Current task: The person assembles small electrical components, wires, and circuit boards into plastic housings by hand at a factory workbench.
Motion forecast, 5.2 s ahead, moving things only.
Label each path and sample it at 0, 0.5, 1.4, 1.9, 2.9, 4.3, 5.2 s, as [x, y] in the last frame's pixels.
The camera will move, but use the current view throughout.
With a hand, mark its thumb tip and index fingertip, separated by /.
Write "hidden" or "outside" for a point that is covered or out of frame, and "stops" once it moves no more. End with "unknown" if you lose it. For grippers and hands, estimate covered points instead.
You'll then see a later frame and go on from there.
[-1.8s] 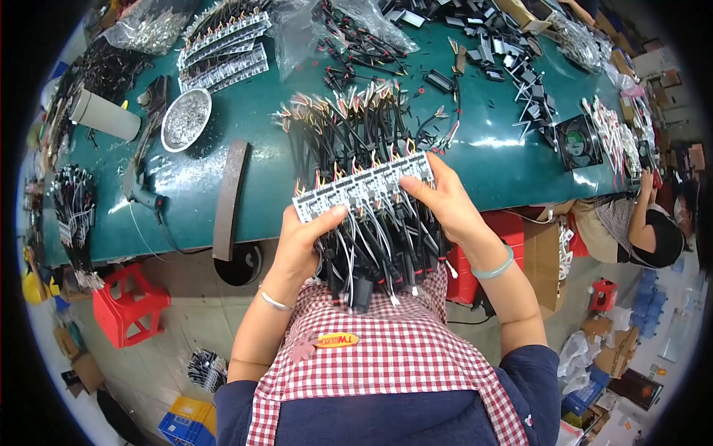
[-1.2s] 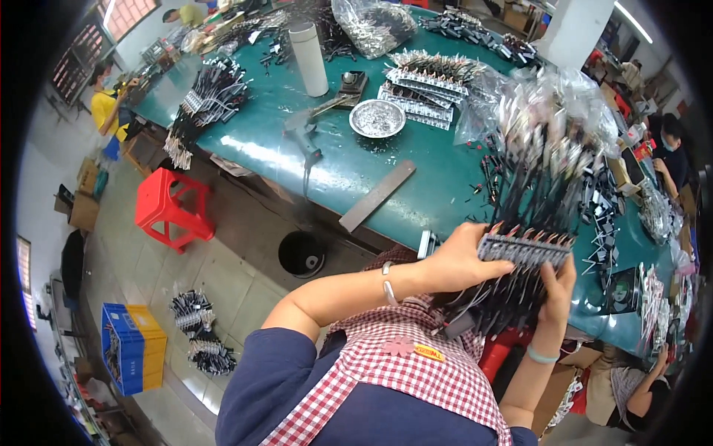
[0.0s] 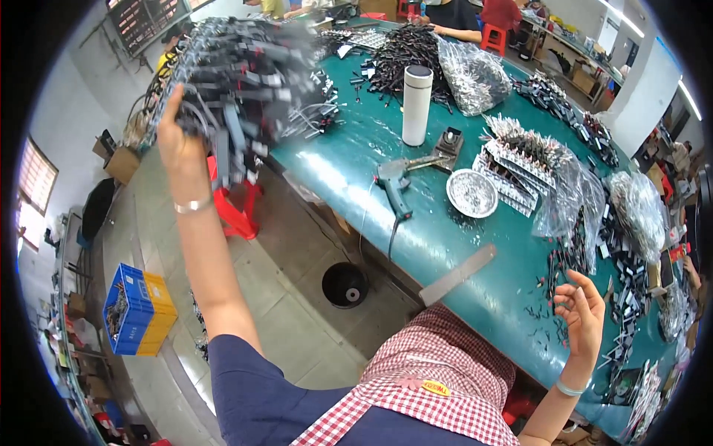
stack of circuit board strips with black cables and black housings: [228, 89] [289, 126] [258, 108] [300, 102] stops
left hand: [177, 88]/[185, 80] [280, 111]/[284, 110] [240, 97]/[240, 100] [309, 91]/[306, 99] [500, 170]/[483, 169] [504, 156]/[492, 149] [499, 149]/[492, 142]
right hand: [577, 288]/[571, 272] [565, 249]/[561, 245] [538, 190]/[543, 182] [542, 191]/[545, 185] [538, 195]/[544, 185] [535, 193]/[544, 182] [527, 189]/[542, 179]

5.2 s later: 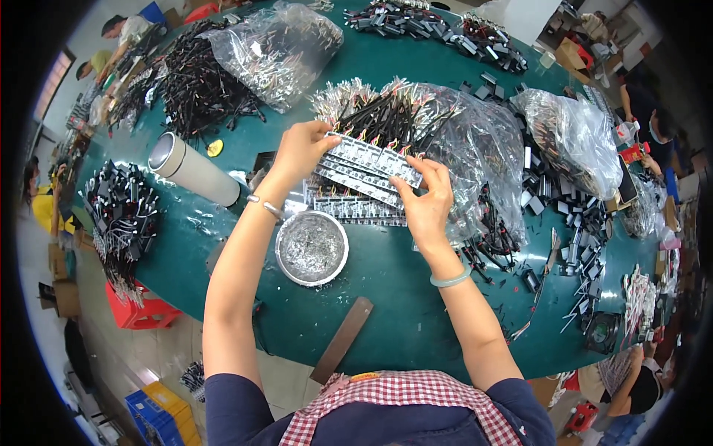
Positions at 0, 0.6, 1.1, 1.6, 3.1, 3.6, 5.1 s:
stack of white circuit board strips with black cables: [370, 163] [371, 166] [382, 140] [368, 154] [447, 346] stops
flat brown metal bar: [342, 340] [342, 340] [342, 340] [342, 340] [342, 340] [342, 340] [409, 330]
left hand: [337, 141]/[327, 131] [338, 131]/[329, 132] [338, 91]/[332, 99] [333, 115]/[327, 122] [410, 328]/[408, 319] [411, 329]/[407, 320] [397, 337]/[419, 319]
right hand: [393, 183]/[412, 160] [391, 194]/[406, 162] [409, 164]/[427, 134] [394, 166]/[406, 149] [487, 331]/[489, 328] [455, 342]/[463, 336] [445, 361]/[459, 352]

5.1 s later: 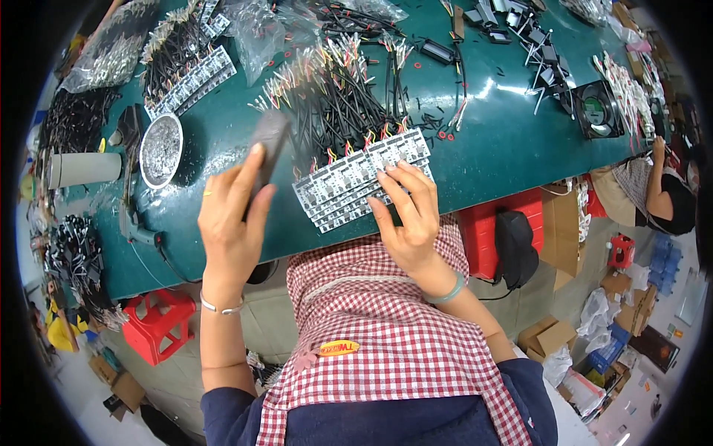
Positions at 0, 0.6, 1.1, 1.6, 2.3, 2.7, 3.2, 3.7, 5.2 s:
flat brown metal bar: [258, 167] [342, 142] [353, 147] [350, 149] [338, 158] stops
left hand: [267, 188]/[260, 146] [342, 170]/[368, 128] [359, 165]/[384, 134] [322, 174]/[323, 132] [310, 202]/[278, 170] [312, 202]/[282, 171] [315, 201]/[286, 171] [315, 199]/[283, 169] [324, 219]/[278, 164]
right hand: [373, 201]/[379, 178] [361, 188]/[373, 169] [385, 185]/[395, 170] [414, 152]/[422, 130] [411, 150]/[415, 127] [410, 147]/[411, 123] [408, 149]/[412, 124] [407, 152]/[413, 126] [414, 179]/[416, 130]

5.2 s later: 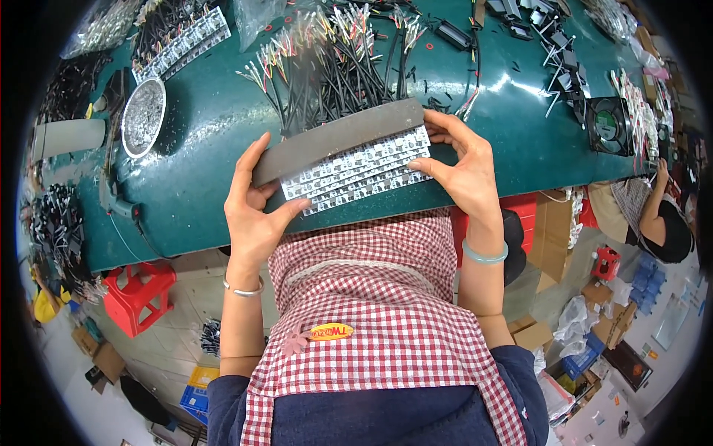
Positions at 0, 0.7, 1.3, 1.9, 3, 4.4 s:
stack of white circuit board strips with black cables: [354, 163] [355, 167] [365, 159] [369, 157] [365, 159] [381, 154]
flat brown metal bar: [336, 137] [341, 142] [352, 133] [345, 136] [345, 137] [371, 127]
left hand: [311, 200]/[267, 136] [314, 206]/[271, 142] [332, 208]/[283, 137] [309, 184]/[285, 145] [307, 180]/[287, 145] [352, 165]/[338, 118]
right hand: [412, 166]/[421, 114] [410, 180]/[423, 121] [424, 166]/[430, 105] [424, 137]/[424, 105] [423, 136]/[424, 104] [438, 141]/[445, 127]

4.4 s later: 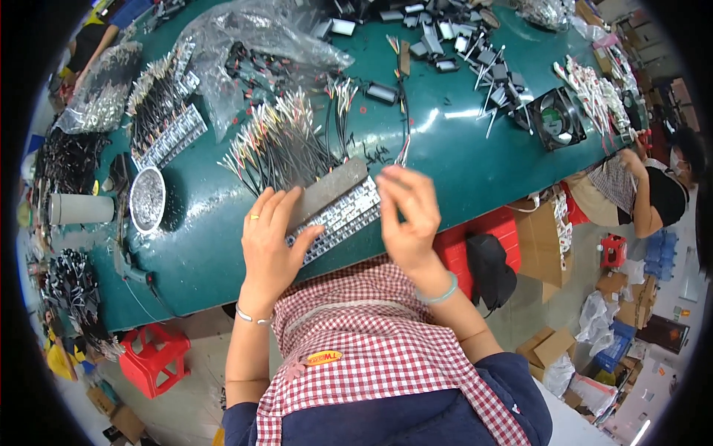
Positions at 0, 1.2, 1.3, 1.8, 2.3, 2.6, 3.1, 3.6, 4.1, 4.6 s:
flat brown metal bar: [323, 194] [310, 211] stops
small black plastic housing with white wire: hidden hidden hidden hidden [459, 58] [475, 58] [522, 56] [466, 65] hidden hidden
left hand: [317, 227]/[297, 191] [231, 200]/[230, 190] [235, 199]/[235, 190] [226, 208]/[225, 198] [195, 250]/[193, 241] [199, 203]/[199, 194] [203, 185]/[202, 178] [204, 159]/[206, 151] [197, 92]/[200, 87] outside
right hand: [383, 193]/[384, 180] [481, 60]/[490, 50] [473, 65]/[482, 57] [467, 56]/[471, 41] [452, 57]/[450, 52] [479, 45]/[476, 40] [530, 38]/[527, 29] [473, 59]/[474, 58] [434, 32]/[428, 20] outside

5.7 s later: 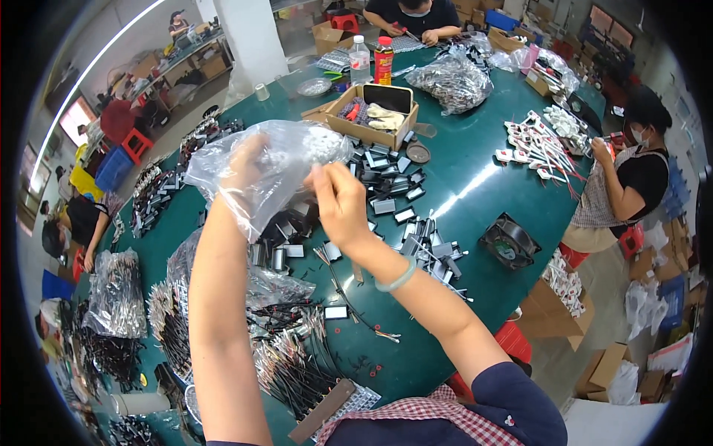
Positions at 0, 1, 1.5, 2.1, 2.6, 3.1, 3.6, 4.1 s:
large clear plastic bag of white wires: [273, 167] [258, 176] [269, 170] [263, 175] stops
bundle of short white wires: hidden hidden [232, 236] [280, 349] [308, 371] [263, 372] [291, 313] [256, 315]
left hand: [265, 143]/[267, 142] [247, 154]/[249, 155] [242, 214]/[247, 209] [284, 361]/[299, 336] [316, 388]/[332, 364] [269, 383]/[281, 356] [308, 315]/[298, 300] [262, 313]/[260, 309]
right hand: [311, 174]/[311, 184] [291, 160]/[292, 154] [296, 166]/[297, 149] [307, 293]/[258, 300] [320, 324]/[325, 321] [353, 291]/[357, 283] [315, 334]/[319, 320] [323, 344]/[315, 320]

